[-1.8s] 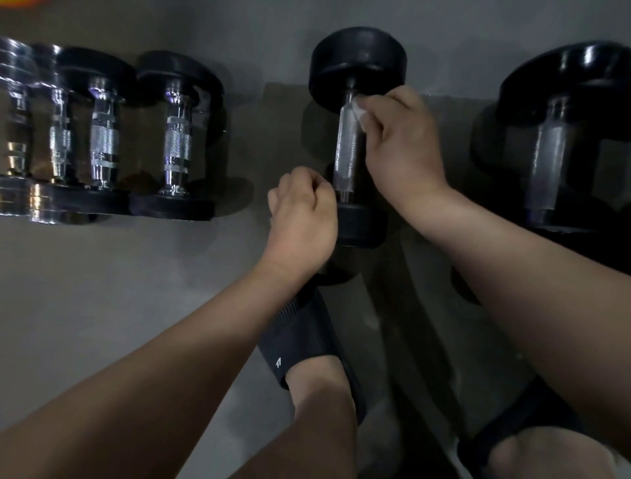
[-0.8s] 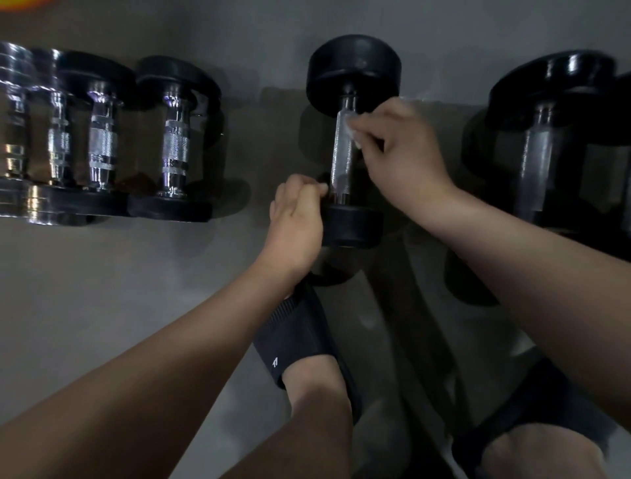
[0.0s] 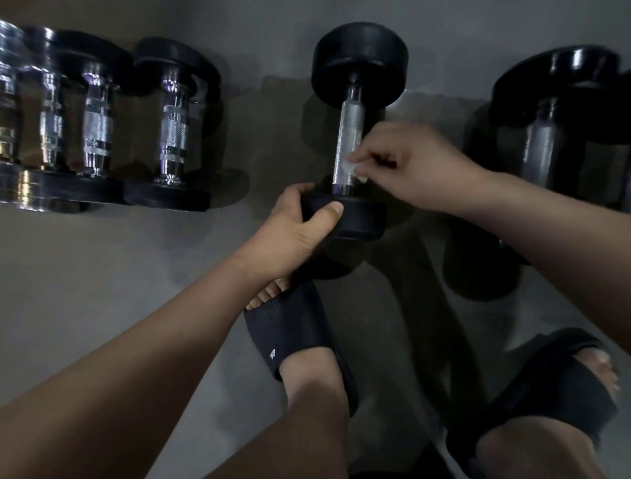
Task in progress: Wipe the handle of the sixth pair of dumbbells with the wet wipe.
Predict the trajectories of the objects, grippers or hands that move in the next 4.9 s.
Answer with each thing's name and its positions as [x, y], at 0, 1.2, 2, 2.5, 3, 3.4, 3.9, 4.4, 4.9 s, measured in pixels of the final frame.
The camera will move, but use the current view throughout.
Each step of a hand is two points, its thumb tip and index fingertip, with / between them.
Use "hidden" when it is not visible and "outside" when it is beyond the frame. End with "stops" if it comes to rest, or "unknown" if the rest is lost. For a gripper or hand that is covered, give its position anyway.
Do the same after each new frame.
white wet wipe: [353, 166] [356, 155] [399, 102] [389, 131] [395, 145] [407, 98] [411, 108] [392, 184] [395, 185]
black dumbbell with chrome handle: [349, 141] [368, 144] [387, 148] [392, 150] [396, 151] [398, 149] [393, 148] [395, 148] [401, 149]
left hand: [341, 204]/[316, 186] [388, 216]/[339, 198] [401, 224]/[365, 199] [391, 221]/[376, 203] [403, 227]/[378, 204] [401, 226]/[378, 205] [388, 226]/[371, 203] [392, 226]/[373, 205] [407, 229]/[367, 200]
right hand: [355, 168]/[350, 163] [362, 155]/[352, 150] [407, 109]/[400, 98] [403, 137]/[389, 127] [408, 153]/[389, 146] [413, 107]/[403, 90] [414, 114]/[408, 114] [403, 189]/[388, 187] [406, 196]/[387, 194]

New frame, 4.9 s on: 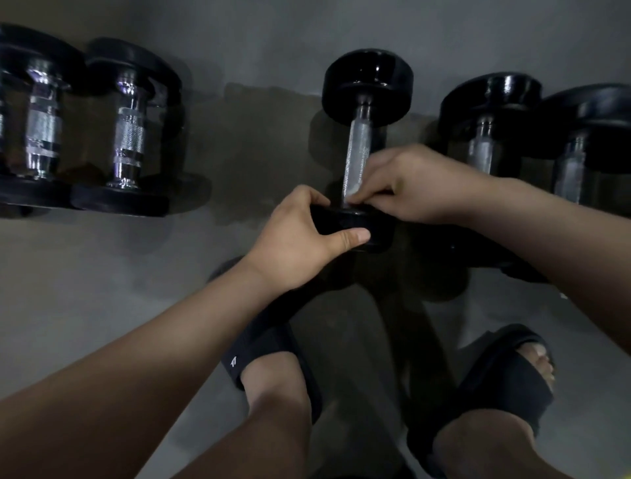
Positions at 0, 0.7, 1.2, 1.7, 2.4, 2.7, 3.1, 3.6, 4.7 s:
white wet wipe: [354, 192] [370, 181] [375, 198] [401, 159] [387, 138] [389, 143] [383, 166] [382, 192] [408, 179]
black dumbbell with chrome handle: [358, 157] [375, 160] [384, 159] [398, 166] [396, 169] [394, 168] [394, 167] [396, 165] [400, 163]
left hand: [364, 233]/[328, 206] [368, 228]/[331, 205] [369, 222]/[341, 211] [389, 230]/[363, 215] [383, 230]/[362, 212] [382, 230]/[361, 212] [381, 230]/[360, 213] stops
right hand: [364, 202]/[347, 199] [374, 182]/[362, 177] [380, 199]/[366, 196] [398, 162]/[391, 157] [411, 147]/[394, 133] [393, 151]/[393, 141] [401, 159]/[379, 154] [399, 188]/[377, 185] [420, 186]/[430, 185]

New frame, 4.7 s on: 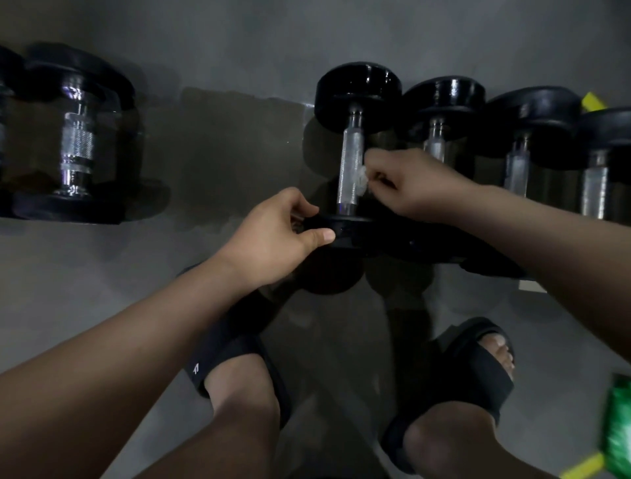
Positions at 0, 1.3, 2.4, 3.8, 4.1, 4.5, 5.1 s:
white wet wipe: [362, 180] [358, 126] [346, 186] [352, 152] [356, 121] [351, 117] [372, 124]
black dumbbell with chrome handle: [351, 164] [358, 170] [359, 164] [365, 164] stops
left hand: [332, 232]/[315, 214] [337, 234]/[318, 216] [348, 189]/[345, 188] [364, 160]/[350, 165] [369, 120]/[355, 128] [365, 121]/[353, 130] [385, 153]/[370, 135]
right hand: [375, 186]/[382, 185] [372, 125]/[372, 140] [376, 221]/[393, 215] [373, 223]/[395, 217] stops

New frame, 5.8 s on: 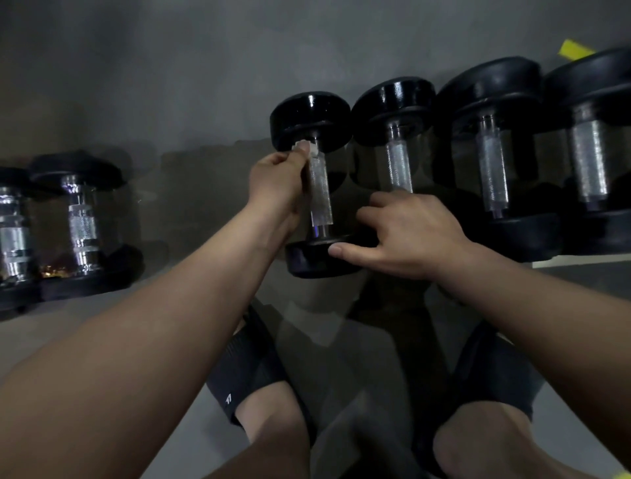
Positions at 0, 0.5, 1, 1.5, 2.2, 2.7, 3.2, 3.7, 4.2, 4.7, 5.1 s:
white wet wipe: [306, 148] [303, 168] [302, 161] [303, 184] [311, 181] [316, 161] [321, 184] [307, 159] [305, 155] [316, 147] [330, 144]
left hand: [305, 145]/[305, 159] [306, 180]/[318, 175] [307, 169]/[314, 168] [304, 198]/[312, 192] [316, 181]/[308, 176] [320, 164]/[315, 160] [324, 179]/[323, 173] [306, 154]/[298, 163] [306, 157]/[307, 158] [315, 186]/[315, 158] [341, 184]/[331, 146]

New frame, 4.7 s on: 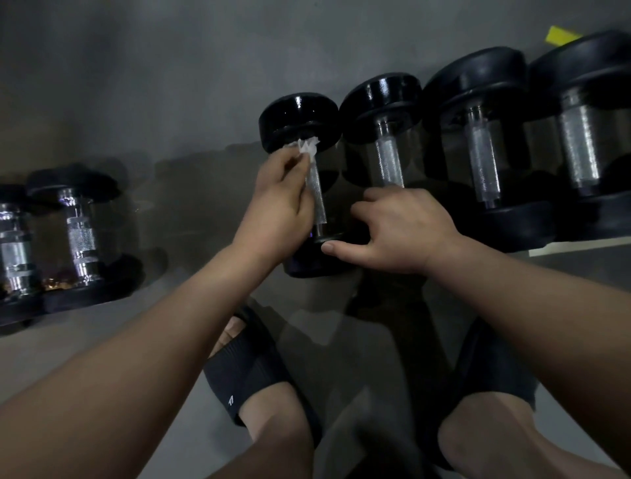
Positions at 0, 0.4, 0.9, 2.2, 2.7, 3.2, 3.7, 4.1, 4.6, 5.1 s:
white wet wipe: [305, 147] [319, 143] [292, 168] [306, 203] [308, 225] [317, 220] [316, 216] [313, 188] [316, 185] [303, 175]
left hand: [306, 186]/[305, 158] [331, 182]/[320, 145] [294, 173]/[301, 164] [300, 207]/[314, 201] [306, 232]/[304, 223] [323, 225]/[299, 223] [329, 215]/[302, 224] [322, 185]/[305, 190] [327, 182]/[315, 195] [311, 165]/[300, 180]

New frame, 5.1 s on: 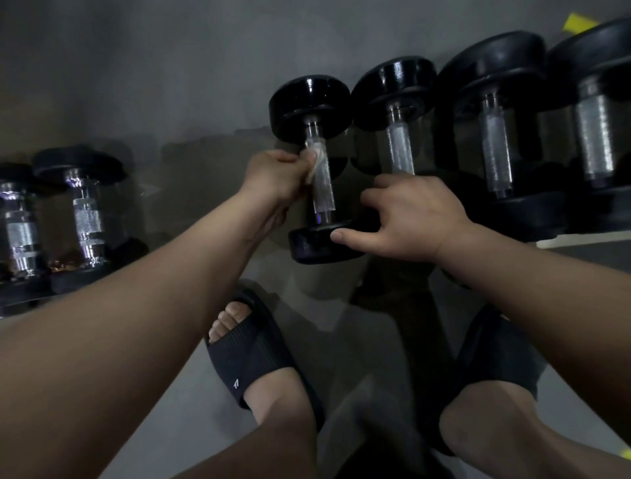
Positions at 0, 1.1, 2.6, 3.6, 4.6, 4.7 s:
white wet wipe: [314, 161] [312, 197] [315, 158] [323, 142] [342, 203] [343, 204]
left hand: [322, 151]/[310, 165] [295, 206]/[302, 187] [316, 229]/[298, 243] stops
right hand: [335, 236]/[375, 218] [347, 193]/[344, 186] [314, 141]/[324, 164] [318, 138]/[318, 147] [344, 205]/[343, 213] [349, 210]/[347, 213]

